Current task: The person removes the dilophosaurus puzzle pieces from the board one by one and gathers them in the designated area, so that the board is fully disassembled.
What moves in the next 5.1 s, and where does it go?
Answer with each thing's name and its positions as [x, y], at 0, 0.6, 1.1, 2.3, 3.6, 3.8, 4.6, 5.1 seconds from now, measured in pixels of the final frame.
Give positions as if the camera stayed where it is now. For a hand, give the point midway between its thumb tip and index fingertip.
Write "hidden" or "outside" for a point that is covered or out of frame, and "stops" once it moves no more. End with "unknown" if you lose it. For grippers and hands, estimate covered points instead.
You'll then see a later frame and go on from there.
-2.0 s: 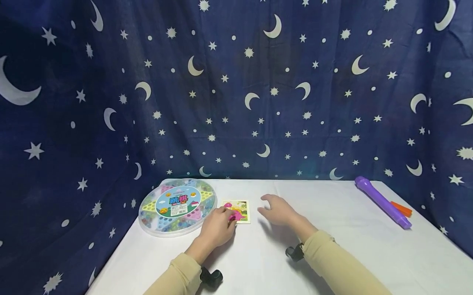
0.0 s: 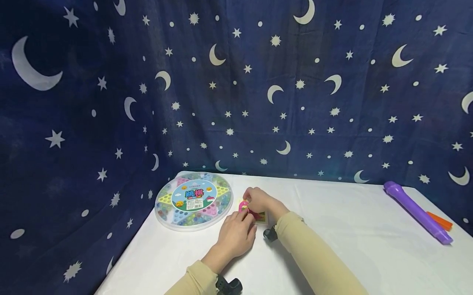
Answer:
pink dinosaur head puzzle piece: [243, 204] [244, 203] [271, 203] [281, 210] hidden hidden hidden hidden
right hand: [248, 205] [246, 201] [271, 199] [284, 207] [258, 205] [255, 204] [251, 205] [252, 207]

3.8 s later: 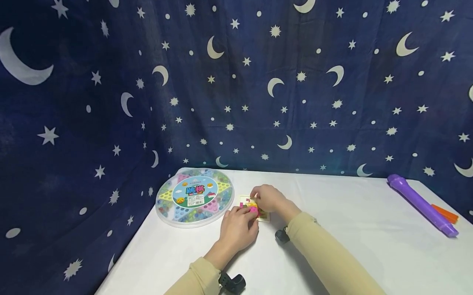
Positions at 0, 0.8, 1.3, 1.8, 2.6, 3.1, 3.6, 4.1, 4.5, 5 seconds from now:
cream puzzle piece with pink spot: [251, 200] [250, 200] [250, 200] [250, 199] [252, 199] [258, 195] [267, 195] [284, 196] [292, 201] [296, 204]
right hand: [257, 200] [253, 201] [254, 203] [253, 203] [255, 201] [260, 197] [273, 196] [289, 196] [298, 200] [304, 203]

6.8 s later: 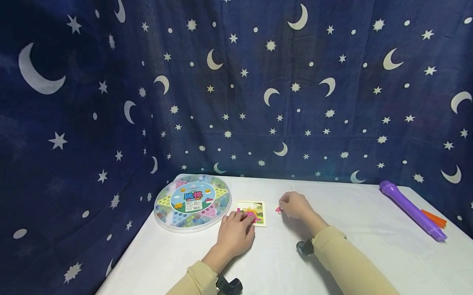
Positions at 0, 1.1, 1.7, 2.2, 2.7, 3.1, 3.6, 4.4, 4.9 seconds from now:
cream and green puzzle piece: [259, 206] [257, 206] [255, 206] [255, 205] [256, 205] [258, 203] [269, 203] [287, 206] [297, 209]
right hand: [283, 206] [259, 205] [259, 206] [259, 207] [258, 204] [261, 205] [272, 202] [289, 204] [300, 204]

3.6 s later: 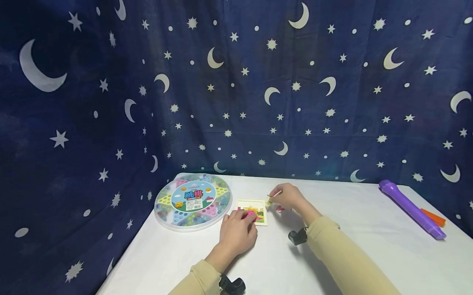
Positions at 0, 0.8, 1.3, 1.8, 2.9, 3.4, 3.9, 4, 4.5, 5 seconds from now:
cream and green puzzle piece: [270, 202] [287, 205] [297, 208] [307, 207] [310, 212] [309, 211] hidden hidden hidden [310, 211]
right hand: [273, 201] [290, 203] [300, 203] [311, 203] [317, 210] [316, 209] [293, 201] [288, 202] [272, 202] [260, 206]

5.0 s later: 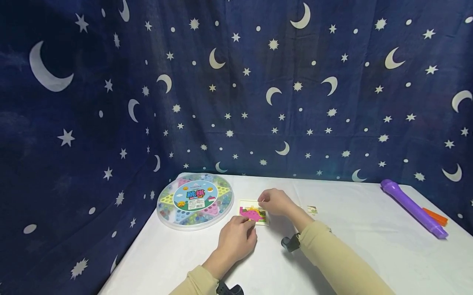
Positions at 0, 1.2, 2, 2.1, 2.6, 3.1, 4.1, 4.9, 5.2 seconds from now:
magenta dinosaur neck puzzle piece: [243, 211] [243, 211] [243, 211] [243, 211] [243, 209] [244, 209] [266, 204] [277, 216] [281, 217]
right hand: [262, 205] [252, 210] [250, 211] [250, 211] [250, 209] [248, 209] [269, 203] [281, 213] [284, 216]

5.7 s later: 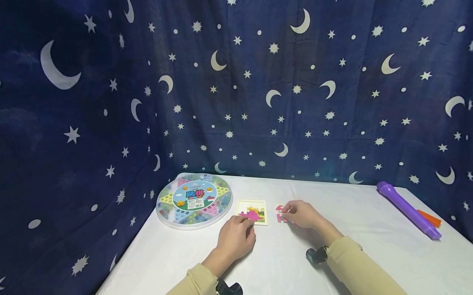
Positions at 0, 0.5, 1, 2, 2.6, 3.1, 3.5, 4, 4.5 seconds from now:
right hand: [285, 217] [286, 218] [285, 218] [275, 214] [268, 211] [262, 211] [259, 210] stops

